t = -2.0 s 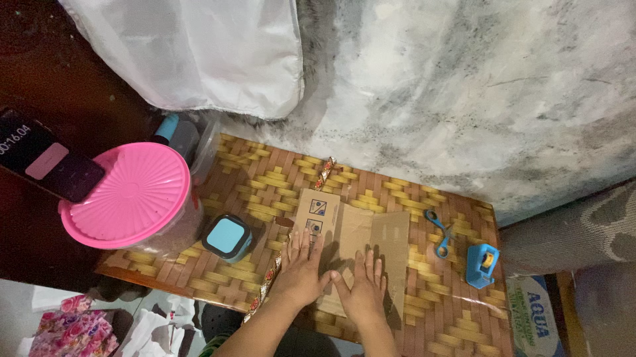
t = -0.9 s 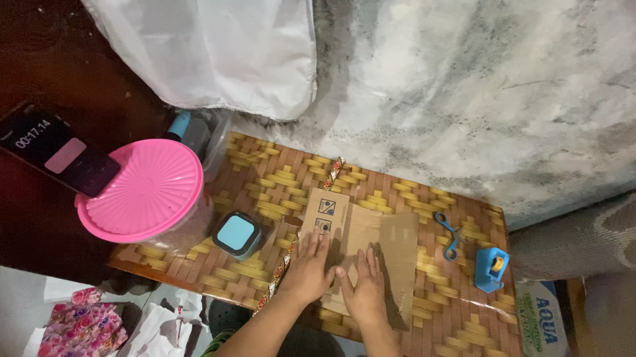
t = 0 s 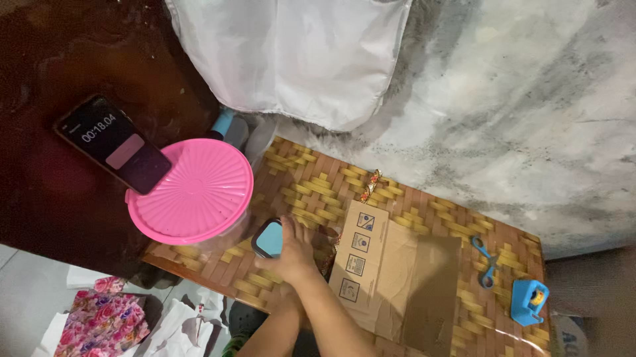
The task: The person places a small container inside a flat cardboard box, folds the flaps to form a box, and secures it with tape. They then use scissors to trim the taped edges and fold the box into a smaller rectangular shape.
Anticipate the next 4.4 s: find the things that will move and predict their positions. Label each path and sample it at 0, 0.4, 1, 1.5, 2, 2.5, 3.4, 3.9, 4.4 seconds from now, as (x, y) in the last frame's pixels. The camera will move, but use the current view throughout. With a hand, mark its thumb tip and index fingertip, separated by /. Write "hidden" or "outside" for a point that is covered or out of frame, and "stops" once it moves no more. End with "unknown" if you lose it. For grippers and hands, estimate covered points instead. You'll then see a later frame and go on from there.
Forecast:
small light-blue container with black rim and brown strap: (270, 240) (270, 240) (402, 267) (403, 264) (425, 271) (393, 279) (405, 278) (409, 265) (388, 260)
brown folded cardboard sheet: (394, 277) (394, 277) (394, 277) (390, 288) (384, 287) (384, 287) (384, 287) (384, 287) (394, 284)
thin roll of patterned wrapping paper: (334, 248) (331, 246) (289, 227) (299, 227) stops
left hand: (312, 292)/(305, 284) (309, 290)/(302, 281) (293, 255)/(275, 237) (371, 316)/(354, 255) (381, 267)/(383, 258) (359, 245)/(370, 249) (391, 279)/(384, 245) (372, 305)/(349, 250) (322, 279)/(324, 253)
right hand: (259, 264)/(286, 216) (266, 266)/(288, 219) (387, 292)/(439, 259) (390, 286)/(422, 254) (445, 279)/(415, 253) (395, 311)/(417, 253) (421, 292)/(411, 265) (421, 272)/(410, 268) (399, 269)/(395, 260)

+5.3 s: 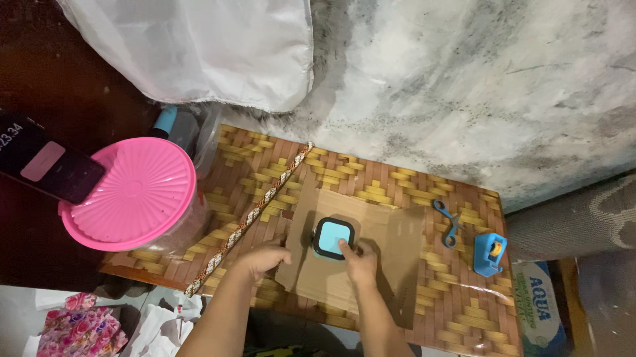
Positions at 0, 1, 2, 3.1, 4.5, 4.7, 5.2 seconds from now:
small light-blue container with black rim and brown strap: (333, 239) (332, 237) (339, 248) (340, 254) (351, 244) (348, 241) (354, 250)
brown folded cardboard sheet: (356, 245) (355, 244) (367, 241) (346, 275) stops
left hand: (289, 262)/(285, 240) (290, 243)/(298, 246) (310, 211)/(326, 217) (327, 233)/(338, 225) (345, 267)/(333, 213) (344, 260)/(327, 210) (348, 258)/(332, 212)
right hand: (339, 239)/(357, 241) (325, 263)/(352, 219) (333, 277)/(362, 249) (329, 286)/(373, 240) (352, 268)/(385, 231) (361, 258)/(375, 235) (343, 278)/(377, 226)

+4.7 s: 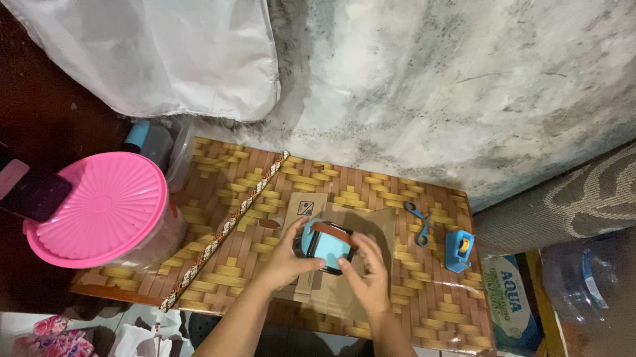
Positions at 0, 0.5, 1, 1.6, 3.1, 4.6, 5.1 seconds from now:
brown folded cardboard sheet: (328, 278) (328, 278) (337, 273) (335, 264) (350, 259) (349, 266) (325, 247)
left hand: (324, 264)/(306, 217) (327, 262)/(310, 219) (292, 283)/(283, 227) (263, 284)/(274, 252) (293, 272)/(298, 239) (322, 269)/(300, 232) (320, 275)/(307, 235)
right hand: (340, 262)/(353, 238) (324, 283)/(354, 229) (331, 270)/(359, 229) (315, 271)/(334, 229) (309, 274)/(329, 230) (379, 260)/(406, 243) (323, 259)/(333, 256)

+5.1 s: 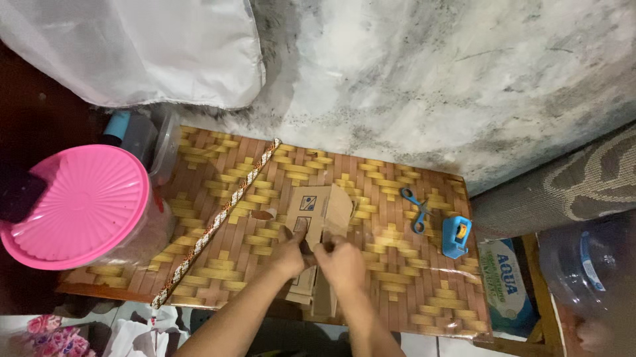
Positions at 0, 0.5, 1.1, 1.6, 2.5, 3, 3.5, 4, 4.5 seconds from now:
small light-blue container with black rim and brown strap: (322, 239) (322, 239) (318, 238) (384, 210) (419, 258) stops
brown folded cardboard sheet: (320, 233) (323, 260) (304, 252) (317, 238) (309, 211) (306, 212) (300, 216) (309, 214) (293, 216)
left hand: (316, 260)/(302, 221) (305, 246)/(291, 213) (259, 237)/(274, 229) (261, 227)/(261, 231) (310, 257)/(273, 219) (303, 263)/(274, 217) (304, 262)/(279, 218) (267, 263)/(263, 224) (261, 266)/(266, 222)
right hand: (318, 245)/(328, 242) (349, 240)/(351, 236) (310, 267)/(327, 216) (368, 233)/(414, 201) (343, 248)/(352, 231) (339, 248)/(338, 250) (324, 256)/(328, 247) (334, 248)/(338, 235) (303, 262)/(306, 269)

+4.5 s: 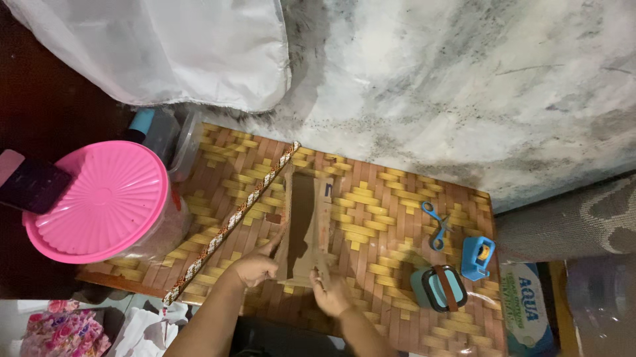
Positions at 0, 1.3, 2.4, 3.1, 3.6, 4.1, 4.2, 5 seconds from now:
brown folded cardboard sheet: (308, 226) (311, 223) (325, 224) (322, 242) (324, 215) (323, 216) (328, 214) (322, 217)
left hand: (272, 275)/(280, 229) (250, 248)/(250, 230) (283, 256)/(276, 238) (279, 271)/(283, 267) (289, 250)/(286, 246) (281, 248)/(275, 236) (281, 249)/(267, 223) (300, 273)/(290, 237)
right hand: (313, 274)/(315, 282) (353, 265)/(352, 256) (347, 257)/(357, 249) (360, 268)/(365, 265) (363, 250)/(375, 241) (283, 242)/(298, 218) (286, 244)/(303, 218) (324, 244)/(340, 216)

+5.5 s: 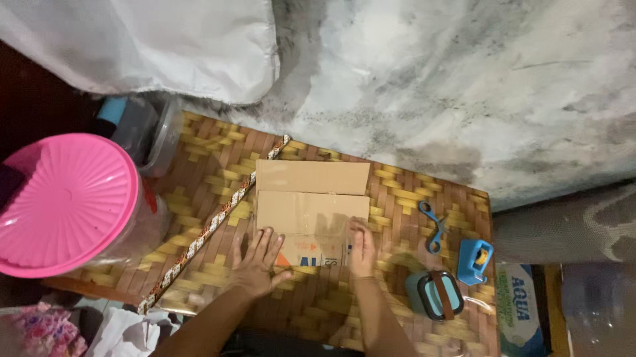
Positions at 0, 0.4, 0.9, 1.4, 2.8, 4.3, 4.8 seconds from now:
brown folded cardboard sheet: (312, 212) (313, 214) (313, 232) (296, 238) (332, 239) (350, 245) (351, 244)
left hand: (296, 269)/(285, 227) (289, 266)/(262, 229) (273, 228)/(274, 233) (269, 229)/(272, 236) (286, 252)/(291, 237) (301, 248)/(302, 242) (321, 275)/(325, 262)
right hand: (362, 230)/(356, 219) (361, 223)/(372, 218) (366, 217)/(382, 211) (312, 204)/(306, 184) (390, 244)/(394, 233) (412, 261)/(415, 244) (394, 260)/(443, 238)

